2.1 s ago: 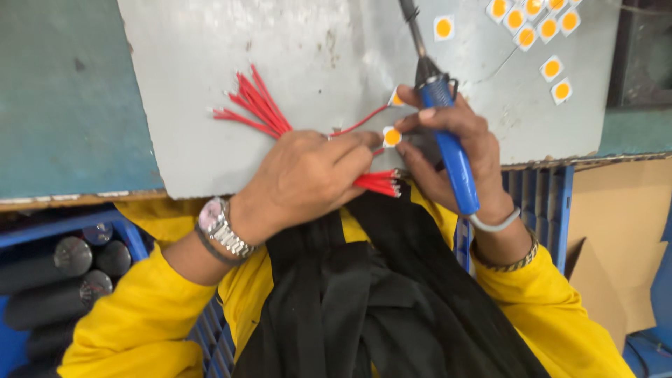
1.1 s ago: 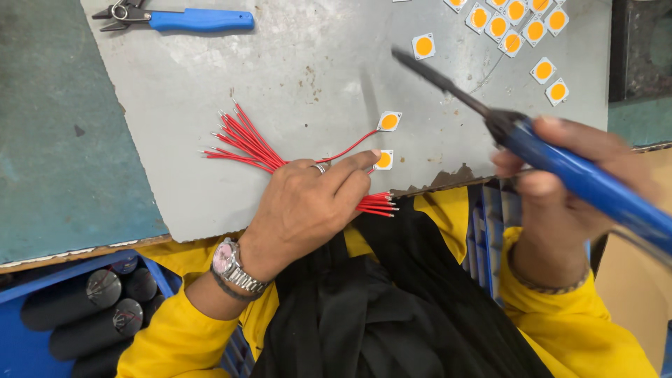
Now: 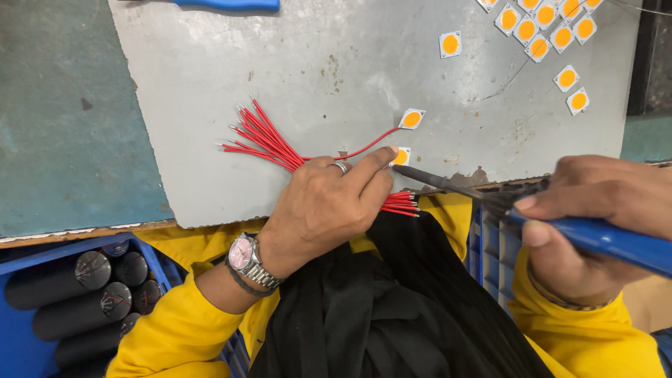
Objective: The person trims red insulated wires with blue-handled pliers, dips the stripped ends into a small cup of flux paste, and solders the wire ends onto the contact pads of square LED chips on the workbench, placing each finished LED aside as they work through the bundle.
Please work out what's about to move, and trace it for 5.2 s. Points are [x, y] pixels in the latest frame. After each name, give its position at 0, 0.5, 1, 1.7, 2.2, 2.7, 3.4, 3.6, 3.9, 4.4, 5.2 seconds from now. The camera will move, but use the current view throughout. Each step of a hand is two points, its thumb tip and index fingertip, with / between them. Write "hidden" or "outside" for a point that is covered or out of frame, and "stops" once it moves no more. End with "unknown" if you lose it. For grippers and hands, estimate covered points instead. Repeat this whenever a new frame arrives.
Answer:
blue soldering iron: [525, 213] [521, 211] [536, 209] [565, 205] [523, 209] [546, 206] outside outside outside outside [471, 101]
small bundle of red wires: [311, 171] [312, 171] [313, 172] [313, 174] [313, 175] [314, 175] [220, 154] [205, 153] [208, 156] [213, 149] [218, 148]
square LED chip with red wire: [412, 119] [412, 119] [412, 119] [412, 119] [412, 119] [412, 119] [288, 46] [258, 28] [255, 24] [262, 20] [328, 39]
square LED chip: [400, 156] [401, 157] [400, 157] [399, 158] [401, 158] [403, 158] [304, 84] [309, 78] [317, 76] [327, 72] [330, 77]
left hand: [373, 179]/[365, 181] [371, 179]/[365, 183] [371, 179]/[370, 179] [371, 182]/[368, 183] [374, 182]/[363, 191] [379, 182]/[370, 186] [303, 124]/[292, 109] [280, 115]/[271, 91] [290, 123]/[279, 106] [298, 122]/[288, 105] [292, 138]/[292, 110]
right hand: [532, 212]/[547, 200] [517, 202]/[531, 193] [545, 207]/[556, 196] [581, 204]/[584, 192] [521, 205]/[534, 192] [562, 207]/[576, 192] outside outside [452, 37]/[457, 4] [484, 24]/outside [448, 150]/[443, 141]

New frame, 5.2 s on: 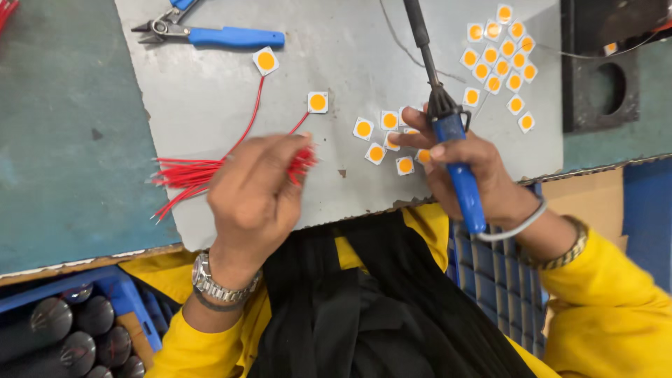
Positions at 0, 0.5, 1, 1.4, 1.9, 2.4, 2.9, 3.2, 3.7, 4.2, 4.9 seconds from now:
blue soldering iron: [447, 124] [441, 152] [475, 175] [527, 212] [484, 218] [478, 235] [471, 223] [522, 165] [392, 121] [404, 141] [456, 155]
small bundle of red wires: [231, 171] [280, 185] [276, 184] [280, 177] [278, 177] [287, 184] [290, 185] [255, 170] [235, 157] [268, 180] [277, 179]
square LED chip: [375, 153] [378, 178] [374, 180] [372, 181] [370, 182] [372, 182] [375, 181] [350, 156] [323, 73] [304, 68] [304, 68]
square LED chip: [363, 128] [363, 128] [363, 128] [363, 128] [363, 128] [363, 128] [363, 128] [363, 128] [373, 148] [373, 171] [369, 176]
left hand: [298, 160]/[300, 135] [338, 215]/[350, 194] [345, 212]/[336, 201] [345, 220]/[337, 199] [344, 212]/[342, 196] [344, 205]/[342, 199] [347, 205]/[341, 203] [319, 186]/[328, 172] [303, 175]/[303, 158] [340, 213]/[340, 192] [338, 201]/[329, 202]
right hand: [430, 166]/[429, 157] [409, 188]/[435, 176] [459, 212]/[472, 186] [553, 228]/[533, 203] [480, 213]/[480, 202] [463, 226]/[461, 211] [475, 231]/[473, 212] [529, 189]/[519, 163] [380, 159]/[381, 140] [377, 181]/[395, 160] [440, 188]/[458, 157]

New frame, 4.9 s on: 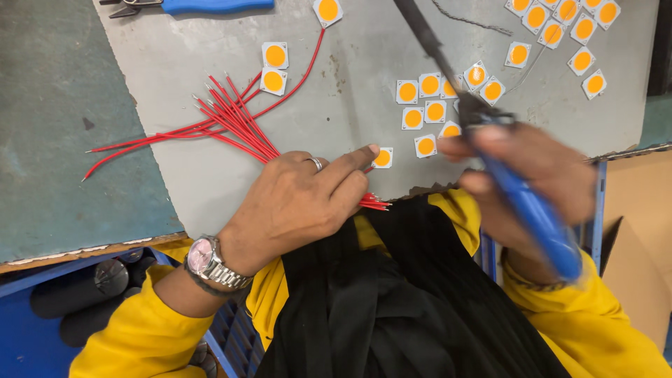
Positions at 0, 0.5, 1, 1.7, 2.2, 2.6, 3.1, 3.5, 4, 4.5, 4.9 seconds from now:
blue soldering iron: [486, 134] [524, 209] [506, 217] [519, 209] [502, 117] [462, 119] [428, 133] [431, 138] [454, 144] [564, 225] [528, 222]
small bundle of red wires: [279, 163] [284, 165] [284, 165] [285, 165] [250, 152] [271, 157] [289, 162] [296, 169] [297, 166] stops
square LED chip: [382, 158] [382, 157] [383, 157] [382, 156] [372, 98] [374, 82] stops
square LED chip: [425, 146] [425, 146] [425, 146] [425, 146] [425, 146] [420, 151] [396, 165] stops
left hand: [348, 186]/[337, 187] [352, 184]/[349, 181] [352, 185]/[348, 182] [355, 185]/[350, 183] [332, 137]/[327, 121] [350, 173]/[364, 144] [363, 199]/[363, 179] [362, 209]/[365, 186] [367, 193]/[358, 190] stops
right hand: [464, 174]/[488, 138] [540, 216]/[554, 196] [492, 219]/[497, 202] [524, 206]/[536, 193] [463, 154]/[492, 135] [418, 168]/[449, 138] [398, 172]/[418, 153] [398, 174]/[422, 157] [427, 178]/[449, 153] [598, 238]/[585, 216] [517, 227]/[516, 209]

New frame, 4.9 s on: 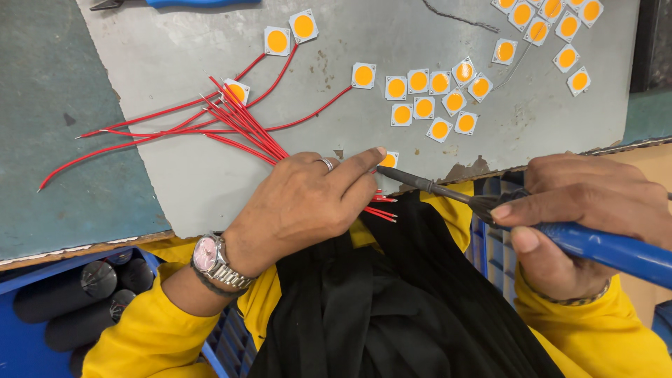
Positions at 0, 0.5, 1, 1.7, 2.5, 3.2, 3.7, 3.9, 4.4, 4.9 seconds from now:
blue soldering iron: [514, 215] [509, 227] [499, 218] [532, 209] [557, 198] [538, 193] [551, 196] [583, 163] [440, 122] [494, 144]
small bundle of red wires: [288, 161] [289, 163] [292, 162] [292, 164] [290, 164] [291, 162] [290, 163] [272, 154] [237, 140] [278, 156]
square LED chip: [388, 161] [388, 161] [389, 159] [388, 160] [389, 161] [389, 160] [390, 161] [379, 151] [342, 74] [350, 82]
square LED chip: [401, 114] [401, 114] [401, 114] [401, 114] [401, 114] [401, 114] [401, 114] [401, 114] [401, 150] [416, 176]
left hand: [358, 189]/[350, 186] [355, 187]/[347, 186] [361, 190]/[349, 186] [358, 190]/[350, 187] [357, 191]/[351, 188] [358, 190]/[353, 185] [357, 193]/[353, 188] [344, 184]/[345, 172] [312, 146]/[314, 129] [356, 197]/[361, 172]
right hand: [503, 221]/[503, 203] [503, 229]/[495, 213] [493, 212]/[492, 204] [528, 209]/[533, 192] [562, 203]/[558, 185] [543, 199]/[543, 178] [571, 200]/[559, 179] [589, 180]/[582, 144] [429, 141]/[423, 135] [430, 183]/[474, 161]

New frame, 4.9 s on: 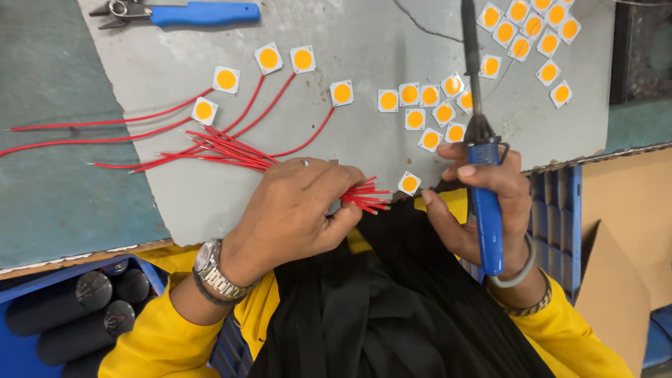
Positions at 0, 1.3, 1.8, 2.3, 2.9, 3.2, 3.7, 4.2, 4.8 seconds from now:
blue soldering iron: [483, 153] [563, 171] [532, 213] [516, 226] [519, 224] [526, 222] [520, 129] [436, 116] [528, 216]
small bundle of red wires: [275, 166] [297, 180] [299, 182] [300, 183] [300, 185] [300, 185] [235, 164] [245, 159] [244, 160]
square LED chip: [410, 184] [390, 175] [390, 174] [391, 175] [391, 175] [390, 175] [315, 69] [295, 38] [295, 38]
square LED chip: [388, 100] [388, 100] [388, 100] [388, 100] [388, 100] [388, 100] [388, 100] [386, 141] [386, 141]
left hand: [351, 205]/[356, 181] [363, 203]/[355, 203] [367, 200]/[357, 201] [366, 203]/[359, 202] [367, 202]/[363, 200] [370, 202]/[364, 199] [312, 140]/[310, 120] [329, 152]/[333, 122] [330, 160]/[322, 145]
right hand: [423, 191]/[464, 170] [569, 201]/[596, 158] [531, 208]/[541, 197] [503, 212]/[512, 206] [513, 209]/[522, 208] [526, 219]/[536, 208] [512, 173]/[519, 142] [423, 146]/[416, 127] [555, 223]/[569, 209]

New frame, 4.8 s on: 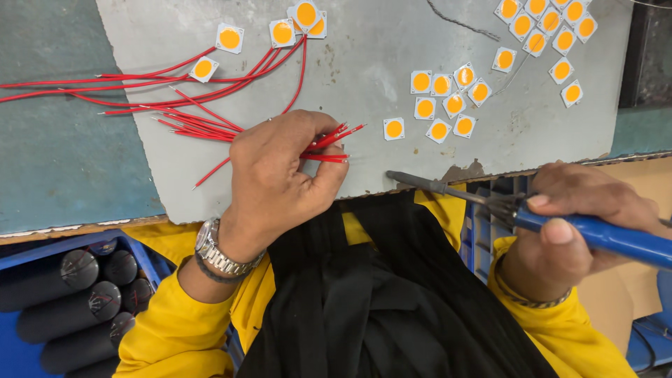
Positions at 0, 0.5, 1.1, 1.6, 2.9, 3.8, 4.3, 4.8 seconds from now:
blue soldering iron: [530, 214] [532, 128] [425, 126] [459, 122] [573, 166] [515, 207] [525, 213] [508, 214]
small bundle of red wires: [247, 139] [248, 141] [284, 153] [288, 153] [285, 157] [290, 163] stops
square LED chip: [394, 129] [394, 129] [387, 148] [385, 153] stops
left hand: [334, 146]/[328, 129] [329, 144]/[327, 130] [360, 186]/[356, 170] [362, 179]/[350, 170] [356, 176]/[353, 167] [360, 183]/[356, 172] stops
right hand: [558, 222]/[571, 209] [514, 177]/[524, 139] [399, 159]/[407, 144] [437, 149]/[446, 132] [590, 210]/[607, 150] [501, 198]/[508, 184] [503, 204]/[510, 191] [485, 204]/[496, 196]

